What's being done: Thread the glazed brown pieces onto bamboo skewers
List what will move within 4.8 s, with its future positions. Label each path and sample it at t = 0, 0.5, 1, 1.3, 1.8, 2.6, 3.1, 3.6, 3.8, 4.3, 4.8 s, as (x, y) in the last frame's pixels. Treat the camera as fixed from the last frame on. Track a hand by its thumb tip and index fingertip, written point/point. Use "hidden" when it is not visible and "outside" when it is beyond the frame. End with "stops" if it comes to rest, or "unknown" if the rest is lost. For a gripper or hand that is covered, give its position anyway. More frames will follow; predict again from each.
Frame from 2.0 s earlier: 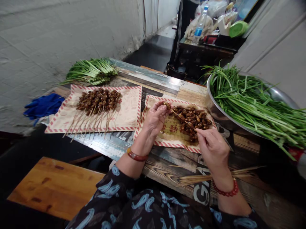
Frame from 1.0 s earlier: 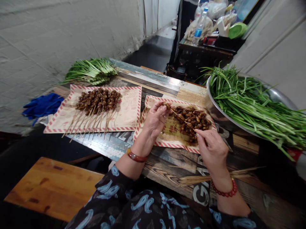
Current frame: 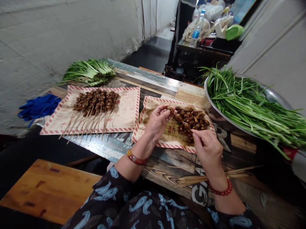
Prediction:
glazed brown piece: (170, 110) (171, 111) (173, 113) (173, 113) (173, 112) (173, 108) (165, 103) (166, 104) (165, 104) (166, 104) (166, 109)
left hand: (171, 111)/(168, 107) (169, 108)/(169, 104) (171, 110)/(172, 109) (172, 110)/(173, 109) (173, 110)/(173, 109) (187, 124)/(187, 120) (183, 119)/(182, 118) (173, 110)/(175, 108) (174, 111)/(174, 112) (178, 115)/(180, 113) (165, 107)/(167, 105)

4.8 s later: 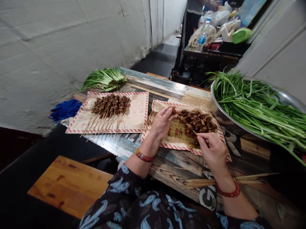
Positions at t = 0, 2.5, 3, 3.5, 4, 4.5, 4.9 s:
bamboo skewer with glazed pieces: (186, 125) (104, 118) (87, 120) hidden hidden hidden hidden
bamboo skewer: hidden hidden hidden hidden hidden (204, 167) (205, 139)
right hand: (200, 137)/(197, 137) (103, 124)/(108, 124) (85, 128)/(82, 129) (149, 107)/(155, 105) (217, 169)/(212, 166) (201, 167)/(202, 172) (215, 148)/(207, 143)

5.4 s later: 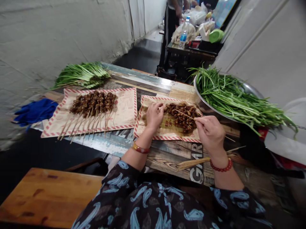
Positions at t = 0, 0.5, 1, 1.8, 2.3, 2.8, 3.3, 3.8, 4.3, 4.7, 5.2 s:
left hand: (163, 107)/(164, 105) (166, 112)/(164, 109) (173, 109)/(172, 107) (174, 112)/(175, 110) (172, 117)/(172, 117) (180, 125)/(179, 118) (171, 117)/(172, 116) (172, 114)/(173, 109) (177, 111)/(177, 107) (175, 110)/(174, 107) (172, 108)/(170, 106)

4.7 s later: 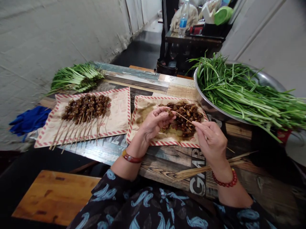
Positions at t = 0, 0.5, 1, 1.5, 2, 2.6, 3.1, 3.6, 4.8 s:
bamboo skewer: (190, 122) (188, 123) (188, 123) (188, 123) (188, 123) (188, 123) (188, 123) (188, 124) (184, 125)
right hand: (198, 129)/(192, 123) (198, 131)/(191, 124) (198, 130)/(190, 124) (198, 130)/(190, 124) (198, 130)/(190, 124) (197, 130)/(190, 124) (197, 130)/(190, 124) (196, 130)/(190, 124) (191, 130)/(185, 126)

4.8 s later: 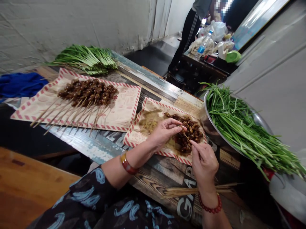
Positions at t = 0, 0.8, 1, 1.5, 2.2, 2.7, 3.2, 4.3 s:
bamboo skewer: (189, 141) (188, 140) (187, 140) (187, 141) (192, 137) (196, 139) (193, 139) (187, 136)
glazed brown piece: (183, 130) (182, 129) (182, 130) (183, 131) (188, 132) (192, 134) (189, 135) (187, 137)
left hand: (185, 128)/(182, 125) (184, 128)/(181, 126) (184, 129)/(181, 126) (185, 129)/(182, 126) (181, 125)/(179, 120) (169, 132)/(163, 129) (169, 128)/(169, 127) (174, 120)/(174, 116)
right hand: (194, 147)/(189, 141) (193, 147)/(188, 142) (193, 147)/(188, 141) (191, 145)/(187, 144) (197, 144)/(193, 143) (200, 145)/(197, 144) (199, 146)/(195, 144) (195, 148)/(191, 142)

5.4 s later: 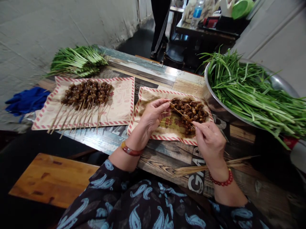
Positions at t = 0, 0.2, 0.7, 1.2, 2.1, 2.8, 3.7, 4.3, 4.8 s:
glazed brown piece: (187, 119) (186, 118) (186, 119) (185, 118) (186, 118) (181, 117) (180, 116) stops
left hand: (172, 105)/(169, 102) (172, 105)/(170, 102) (175, 107)/(173, 104) (178, 109)/(177, 103) (177, 107)/(177, 104) (171, 102)/(169, 99) (179, 110)/(177, 103) (171, 102)/(171, 100) (172, 104)/(173, 103)
right hand: (197, 128)/(192, 123) (197, 128)/(191, 123) (196, 129)/(190, 123) (196, 128)/(190, 123) (195, 127)/(189, 123) (192, 125)/(186, 124) stops

